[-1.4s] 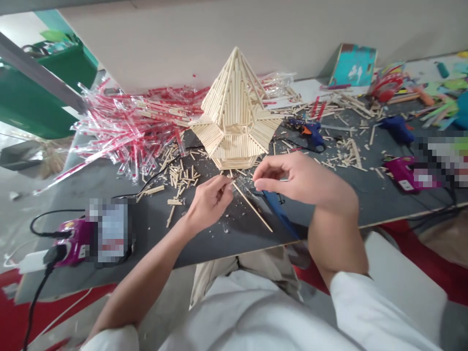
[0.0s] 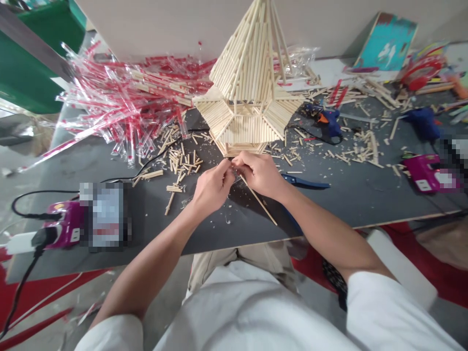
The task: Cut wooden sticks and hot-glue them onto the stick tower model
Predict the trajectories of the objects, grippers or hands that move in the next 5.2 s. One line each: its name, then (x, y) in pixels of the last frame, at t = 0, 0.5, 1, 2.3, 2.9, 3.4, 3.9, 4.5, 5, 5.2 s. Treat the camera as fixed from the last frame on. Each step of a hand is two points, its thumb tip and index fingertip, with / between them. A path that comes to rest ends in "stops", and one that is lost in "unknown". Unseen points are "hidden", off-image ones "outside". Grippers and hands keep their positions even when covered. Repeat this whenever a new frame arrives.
blue-handled cutters: (296, 187) (296, 187) (296, 187) (296, 187) (281, 189) (269, 190) (253, 192) stops
short wooden stick: (233, 164) (232, 165) (232, 166) (233, 164) (238, 168) (241, 170) (239, 173) stops
left hand: (229, 171)/(230, 178) (228, 166)/(227, 175) (229, 167)/(231, 176) (230, 168)/(232, 168) (233, 172)/(237, 171) (235, 174)/(239, 175) (236, 177)/(238, 179) stops
right hand: (238, 167)/(240, 171) (236, 167)/(237, 172) (234, 165)/(236, 165) (248, 178)/(248, 175) (282, 204)/(297, 177) (276, 204)/(275, 207) (257, 210)/(254, 193) (256, 209)/(253, 191) (253, 212)/(252, 196) (250, 214)/(251, 197)

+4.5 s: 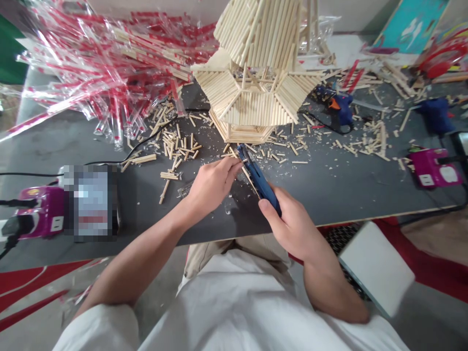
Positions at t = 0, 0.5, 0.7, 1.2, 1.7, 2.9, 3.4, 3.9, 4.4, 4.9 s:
blue-handled cutters: (259, 180) (256, 180) (257, 181) (255, 177) (265, 180) (269, 182) (269, 186) (261, 176) (278, 182) (345, 174)
left hand: (240, 166)/(241, 166) (239, 166)/(239, 167) (238, 166)/(239, 167) (238, 165)/(239, 167) (239, 165)/(240, 167) (240, 165)/(240, 166) (241, 164)/(241, 166) (239, 163)/(239, 163) (239, 163)/(239, 161) (224, 156)/(224, 155)
right hand: (260, 201)/(257, 181) (257, 204)/(255, 186) (254, 205)/(254, 187) (259, 193)/(256, 196) (260, 194)/(258, 192) (260, 194)/(258, 192) (259, 192)/(259, 191) (257, 193)/(258, 193) (265, 191)/(262, 199) (320, 188)/(315, 185)

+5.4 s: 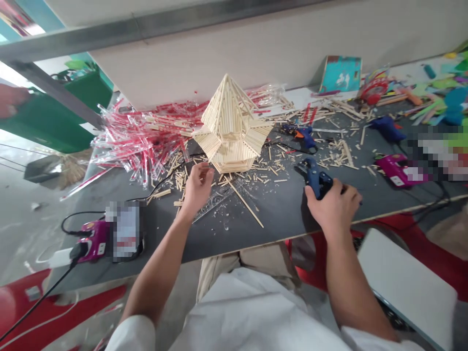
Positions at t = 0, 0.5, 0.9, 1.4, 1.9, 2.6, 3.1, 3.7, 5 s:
wooden stick tower model: (230, 130) (231, 129) (228, 131) (224, 141) (216, 147) (184, 159) (185, 161) (183, 156) (164, 143)
left hand: (211, 171)/(208, 165) (215, 150)/(202, 147) (216, 151)/(202, 139) (202, 157)/(197, 140) (190, 164)/(183, 140) (157, 172)/(150, 156) (159, 172)/(155, 157) (158, 170)/(152, 154) (153, 167)/(151, 160)
right hand: (308, 188)/(334, 181) (273, 128)/(273, 126) (258, 136)/(263, 128) (250, 159)/(263, 145) (243, 172)/(258, 154) (225, 171)/(228, 169) (248, 118)/(244, 116) (248, 138)/(243, 135) unknown

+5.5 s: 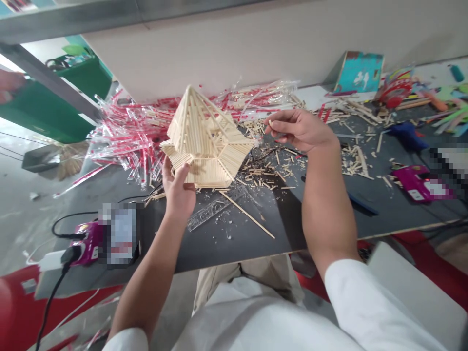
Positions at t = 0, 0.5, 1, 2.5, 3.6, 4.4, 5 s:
wooden stick tower model: (205, 141) (210, 142) (201, 127) stops
tiny wooden stick piece: (268, 123) (271, 121) (267, 125) (227, 150) (220, 151) (216, 150) (215, 150)
left hand: (192, 166)/(174, 153) (171, 166)/(181, 163) (182, 182)/(188, 186) (207, 169)/(207, 157) (216, 154)/(224, 148) stops
right hand: (271, 127)/(267, 124) (271, 126)/(271, 124) (267, 129)/(267, 126) (222, 154)/(231, 148) (213, 156)/(223, 153) (208, 154)/(221, 156) (209, 149)/(226, 160)

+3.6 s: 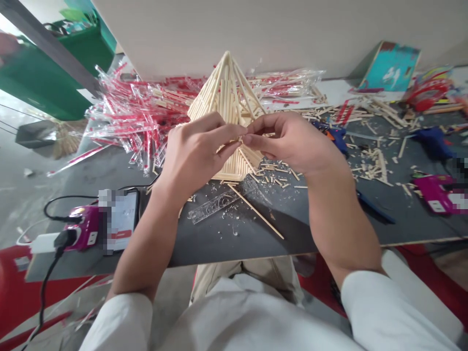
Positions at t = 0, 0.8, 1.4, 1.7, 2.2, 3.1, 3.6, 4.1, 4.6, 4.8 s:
blue hot glue gun with orange trigger: (337, 138) (337, 138) (337, 138) (337, 138) (337, 138) (337, 138) (335, 137) (364, 91) (337, 68) (325, 78)
tiny wooden stick piece: (242, 137) (238, 137) (237, 136) (238, 136) (239, 136) (239, 137) (214, 126) (214, 125) (221, 130) (224, 132)
left hand: (237, 141)/(247, 135) (236, 141)/(244, 131) (234, 142)/(244, 134) (233, 144)/(244, 131) (237, 141)/(242, 133) (234, 142)/(239, 134) (210, 134)/(211, 121) (210, 134)/(208, 122) (220, 140)/(217, 128) (221, 143)/(219, 130)
right hand: (236, 142)/(244, 141) (231, 140)/(242, 145) (234, 133)/(247, 149) (234, 133)/(247, 147) (233, 136)/(248, 147) (260, 133)/(264, 134) (328, 141)/(337, 139) (348, 108)/(357, 95) (318, 102)/(327, 82) (318, 104)/(322, 96)

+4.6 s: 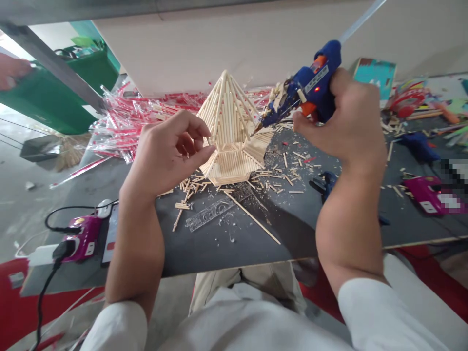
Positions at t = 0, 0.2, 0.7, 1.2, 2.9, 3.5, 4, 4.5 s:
blue hot glue gun with orange trigger: (309, 88) (300, 95) (297, 96) (294, 98) (317, 131) (310, 147) hidden hidden
tiny wooden stick piece: (212, 141) (215, 144) (216, 144) (216, 145) (228, 149) (237, 147) (247, 147) (243, 143)
left hand: (211, 150)/(208, 140) (213, 153)/(211, 142) (213, 155)/(210, 143) (213, 155)/(209, 144) (222, 156)/(227, 151) (234, 155)/(236, 144) (249, 154)/(249, 147) (246, 150)/(237, 145)
right hand: (298, 114)/(304, 98) (298, 116)/(301, 109) (294, 116)/(296, 106) (288, 121)/(292, 106) (303, 140)/(316, 142) (299, 119)/(293, 110) (247, 151)/(249, 140) (246, 146)/(241, 144)

